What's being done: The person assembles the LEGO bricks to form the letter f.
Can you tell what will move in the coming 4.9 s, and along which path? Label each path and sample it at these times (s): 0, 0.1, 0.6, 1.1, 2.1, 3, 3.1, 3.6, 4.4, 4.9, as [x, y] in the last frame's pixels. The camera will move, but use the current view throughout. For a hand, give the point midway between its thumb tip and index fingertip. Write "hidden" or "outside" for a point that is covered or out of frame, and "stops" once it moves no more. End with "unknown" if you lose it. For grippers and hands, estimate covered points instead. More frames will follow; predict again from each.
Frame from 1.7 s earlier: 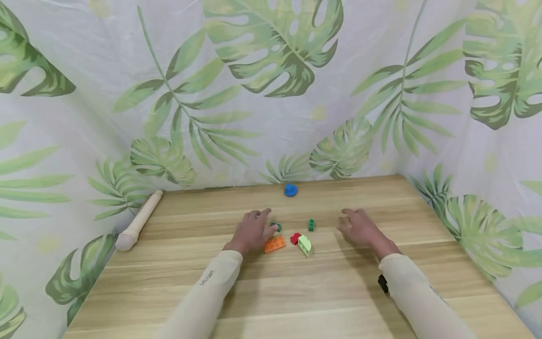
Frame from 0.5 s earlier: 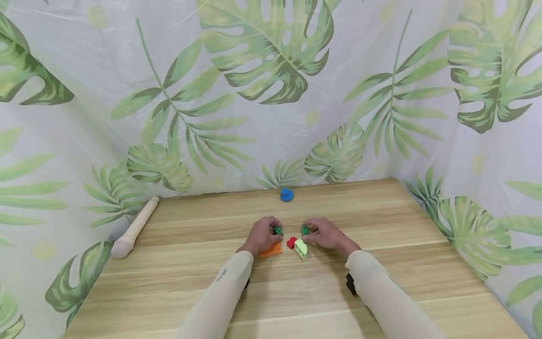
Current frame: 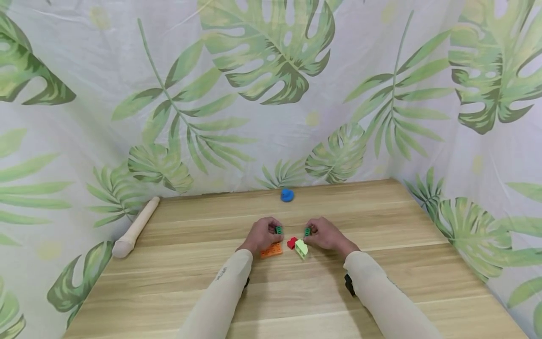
small dark green brick: [307, 232] [307, 231] [301, 228] [286, 225] [281, 226] stops
right hand: [294, 235] [295, 235] [287, 231] [272, 226] [267, 230] stops

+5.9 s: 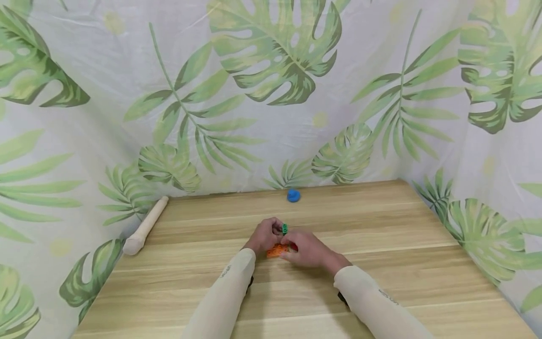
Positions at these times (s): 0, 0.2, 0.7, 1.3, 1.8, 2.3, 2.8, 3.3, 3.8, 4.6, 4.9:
flat orange brick: [277, 251] [275, 255] [287, 254] [288, 253] [290, 250] [293, 232] [290, 228] stops
right hand: [272, 249] [270, 259] [282, 252] [278, 252] [280, 250] [283, 233] [278, 228] stops

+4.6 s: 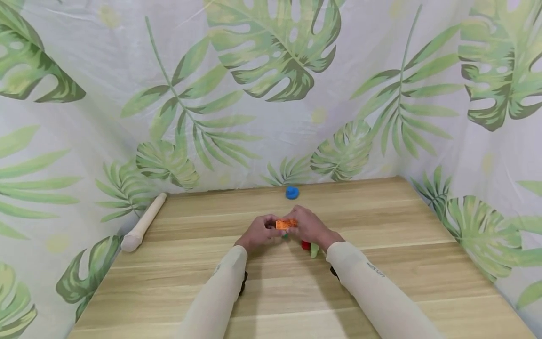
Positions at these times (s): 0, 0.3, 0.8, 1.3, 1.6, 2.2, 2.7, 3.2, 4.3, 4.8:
small red brick: [306, 245] [306, 245] [306, 245] [306, 245] [306, 241] [309, 239] [309, 220] [285, 218] stops
right hand: [274, 225] [275, 225] [275, 226] [293, 229] [293, 242] [296, 243] [295, 220] [273, 218] [272, 222] [273, 223]

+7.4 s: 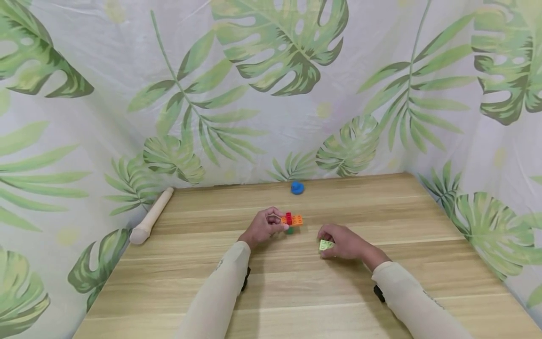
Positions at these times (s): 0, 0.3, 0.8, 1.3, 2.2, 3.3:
small dark green brick: [290, 231] [290, 230] [290, 232] [290, 232] [290, 232] [297, 243]
light green brick: [326, 246] [324, 238] [302, 209] [295, 213] [294, 215] [298, 220]
right hand: [309, 246] [307, 238] [286, 207] [278, 213] [278, 214] [292, 223]

